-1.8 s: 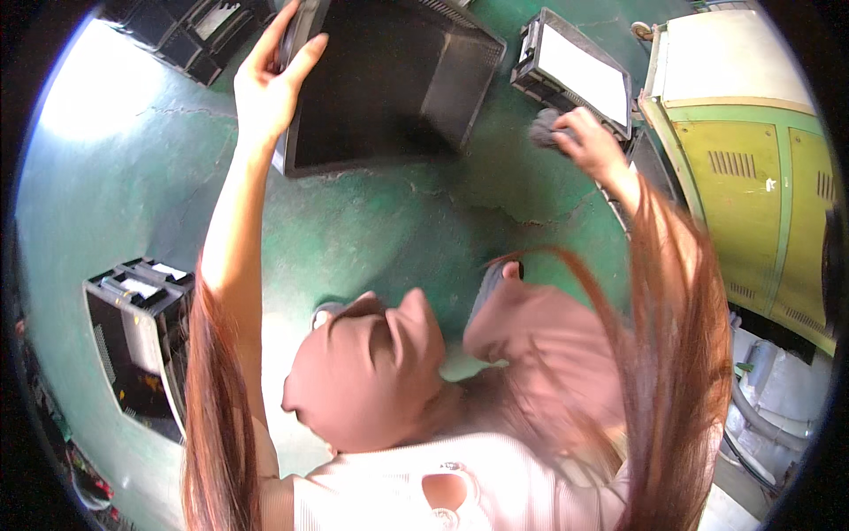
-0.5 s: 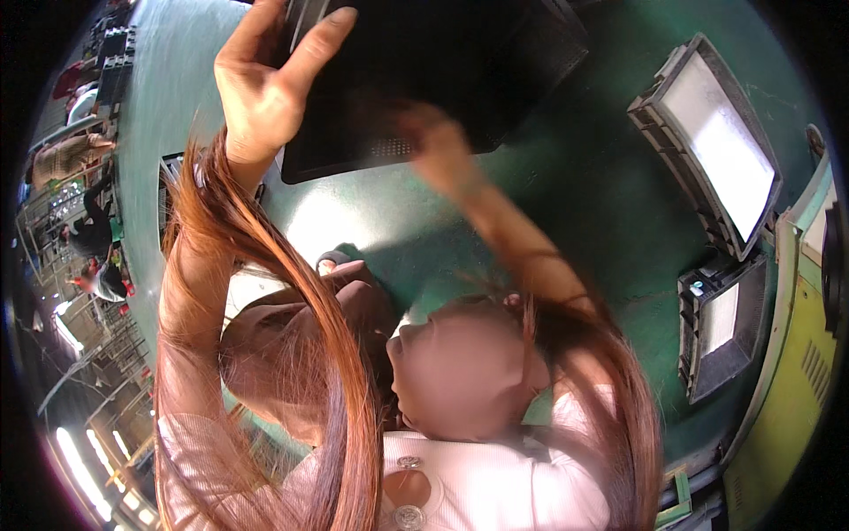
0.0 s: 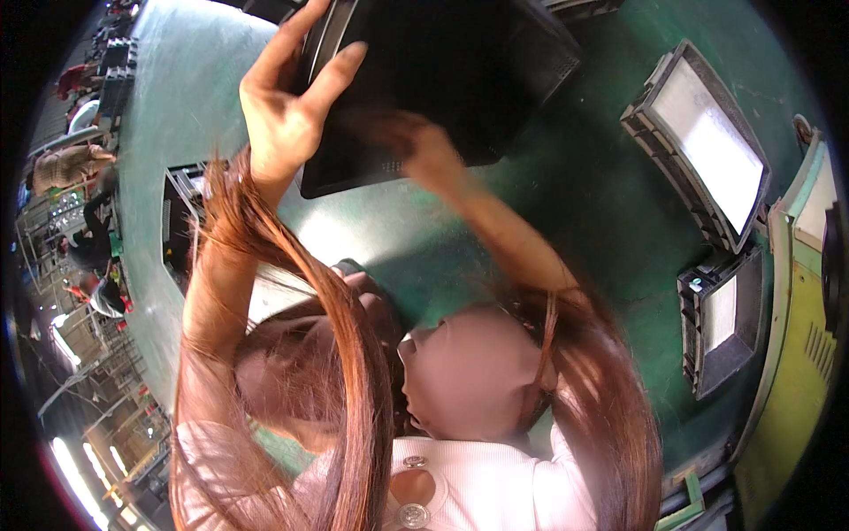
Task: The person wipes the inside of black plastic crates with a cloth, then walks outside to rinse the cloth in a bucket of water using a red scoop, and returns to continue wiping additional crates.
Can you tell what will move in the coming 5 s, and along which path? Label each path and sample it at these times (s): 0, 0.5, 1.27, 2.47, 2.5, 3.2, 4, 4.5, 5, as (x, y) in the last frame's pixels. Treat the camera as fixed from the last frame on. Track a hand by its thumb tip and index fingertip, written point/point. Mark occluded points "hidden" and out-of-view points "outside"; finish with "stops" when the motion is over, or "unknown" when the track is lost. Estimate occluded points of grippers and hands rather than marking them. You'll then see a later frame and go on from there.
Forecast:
black plastic crate: (431, 82) (231, 71) (283, 46) (337, 69) (341, 68) (339, 114) (351, 83) (366, 77) (413, 97)
grey cleaning cloth: (374, 129) (502, 146) (383, 144) (417, 96) (421, 95) (429, 89) (439, 84) hidden hidden
left hand: (347, 56)/outside (228, 50)/(217, 23) (299, 15)/outside (329, 153)/(279, 114) (343, 160)/(292, 118) (344, 152)/(317, 93) (340, 135)/(327, 77) (358, 152)/(347, 85) (331, 235)/(302, 207)
right hand: (382, 149)/(367, 136) (516, 139)/(510, 132) (403, 156)/(389, 144) (413, 120)/(401, 115) (410, 124)/(399, 120) (380, 156)/(362, 149) (439, 101)/(428, 87) (444, 92)/(443, 80) (377, 188)/(365, 183)

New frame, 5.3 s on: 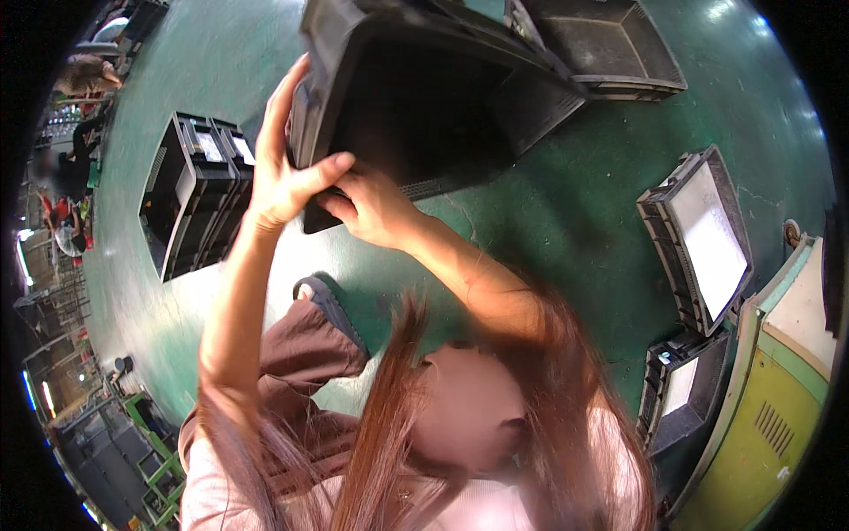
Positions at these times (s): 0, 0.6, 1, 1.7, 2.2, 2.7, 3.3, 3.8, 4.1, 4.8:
black plastic crate: (431, 106) (423, 88) (413, 92) (385, 115) (377, 105) (429, 177) (425, 163) (439, 162) (431, 162) (427, 138)
grey cleaning cloth: hidden (458, 144) (468, 132) (470, 86) (614, 239) (519, 163) (439, 156) (396, 155) (378, 155) (383, 180)
left hand: (352, 163)/(303, 63) (455, 48)/outside (460, 78)/outside (430, 52)/(403, 1) (328, 63)/(327, 44) (360, 166)/(352, 159) (348, 116)/(377, 129) (346, 115)/(378, 129) (344, 116)/(377, 130) (371, 123)/(365, 114)
right hand: (326, 203)/(317, 178) (443, 183)/(439, 163) (474, 153)/(465, 134) (489, 119)/(481, 99) (644, 203)/(635, 183) (542, 112)/(533, 107) (393, 162)/(398, 162) (381, 150)/(388, 157) (373, 158)/(380, 159) (392, 188)/(396, 181)

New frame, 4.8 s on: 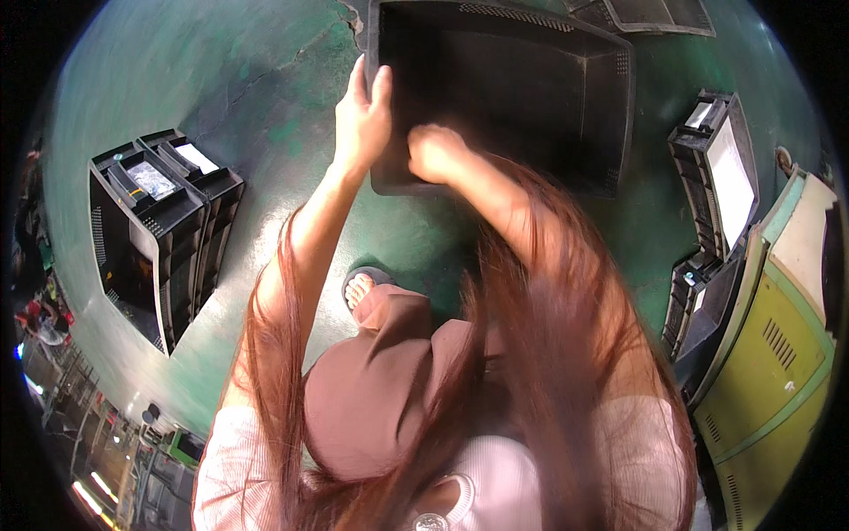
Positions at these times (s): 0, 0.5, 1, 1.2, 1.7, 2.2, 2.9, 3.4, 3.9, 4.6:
black plastic crate: (501, 100) (498, 98) (516, 95) (503, 90) (490, 100) (511, 109) (481, 88) (473, 63) (483, 66) (480, 59)
grey cleaning cloth: (402, 139) (412, 161) (415, 156) (417, 153) (495, 78) (470, 96) (477, 96) (477, 117) (439, 128) (380, 149)
left hand: (383, 73)/(362, 60) (387, 70)/(371, 55) (400, 70)/(381, 56) (393, 73)/(375, 59) (393, 70)/(372, 54) (395, 57)/(380, 45) outside (396, 52)/(357, 15) (357, 76)/(370, 70) (368, 77)/(375, 77)
right hand: (413, 145)/(410, 134) (415, 165)/(415, 162) (422, 157)/(424, 150) (425, 162)/(423, 154) (511, 51)/(527, 51) (426, 155)/(426, 149) (511, 132)/(499, 127) (474, 114)/(467, 92) (389, 133)/(389, 130) (388, 145)/(386, 142)

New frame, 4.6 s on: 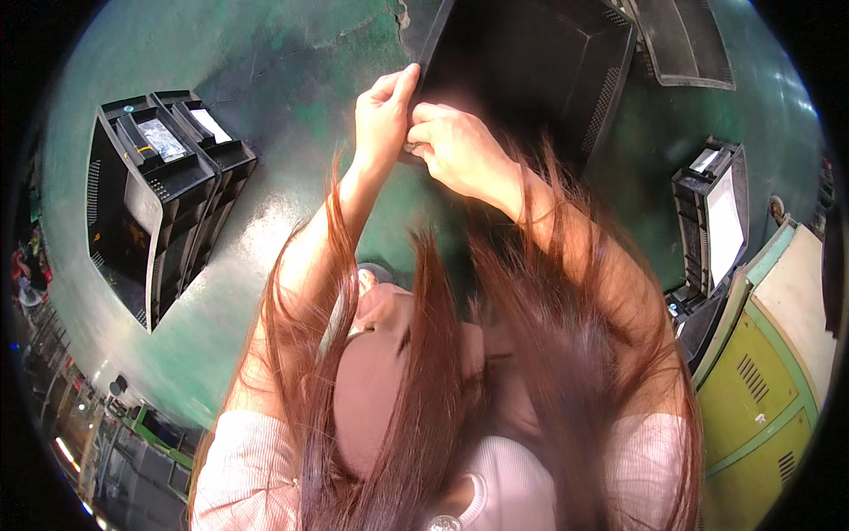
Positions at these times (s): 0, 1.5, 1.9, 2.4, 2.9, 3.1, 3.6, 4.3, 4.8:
black plastic crate: (524, 77) (493, 135) (494, 130) (478, 129) (538, 79) stops
grey cleaning cloth: (411, 146) hidden hidden hidden (623, 160) (651, 213) (355, 118) (244, 269) (262, 276)
white paper sheet: (723, 231) (723, 231) (723, 231) (723, 231) (723, 231) (723, 231) (749, 210) (519, 74) (522, 82)
left hand: (414, 71)/(417, 73) (375, 86)/(361, 67) (367, 89)/(354, 71) (361, 89)/(348, 73) (590, 58)/(587, 46) (650, 171)/(645, 166) (237, 119)/(247, 108) (212, 292)/(212, 290) (224, 299)/(229, 278)
right hand: (421, 143)/(418, 140) (403, 195)/(403, 193) (399, 198)/(395, 195) (394, 195)/(389, 192) (622, 154)/(621, 107) (723, 216)/(723, 196) (734, 198)/(731, 192) (481, 108)/(502, 65) (502, 94)/(542, 61)

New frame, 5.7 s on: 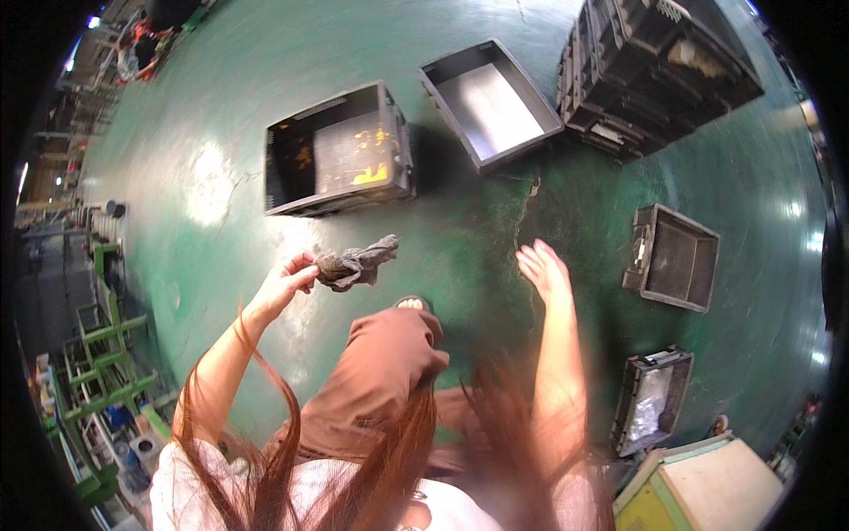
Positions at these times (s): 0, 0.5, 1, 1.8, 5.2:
grey cleaning cloth: (353, 264) (178, 375) (120, 267) hidden hidden
left hand: (315, 268)/(318, 267) (152, 374)/(150, 373) (115, 249)/(117, 251) (151, 107)/(152, 112) unknown
right hand: (540, 248)/(539, 243) (533, 391)/(528, 387) (331, 203)/(341, 213) unknown

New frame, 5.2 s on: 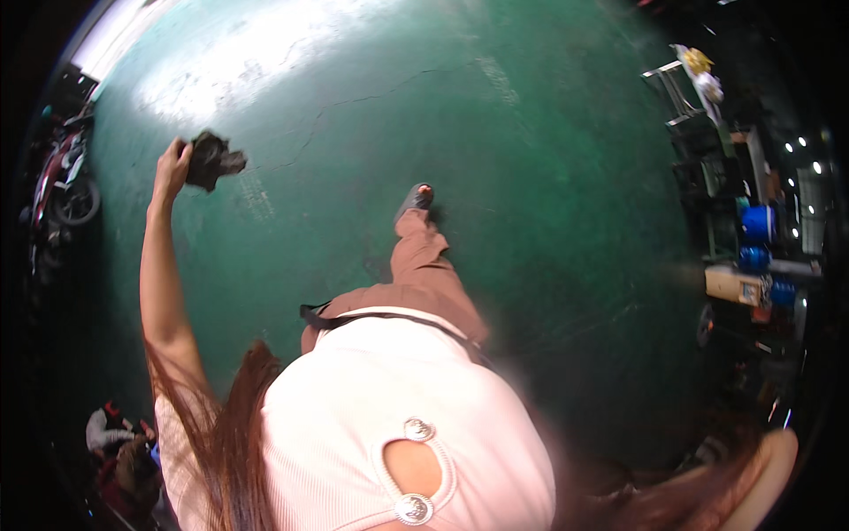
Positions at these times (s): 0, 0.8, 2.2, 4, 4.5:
grey cleaning cloth: (212, 159) outside outside outside outside
left hand: (189, 143)/(184, 148) outside outside unknown

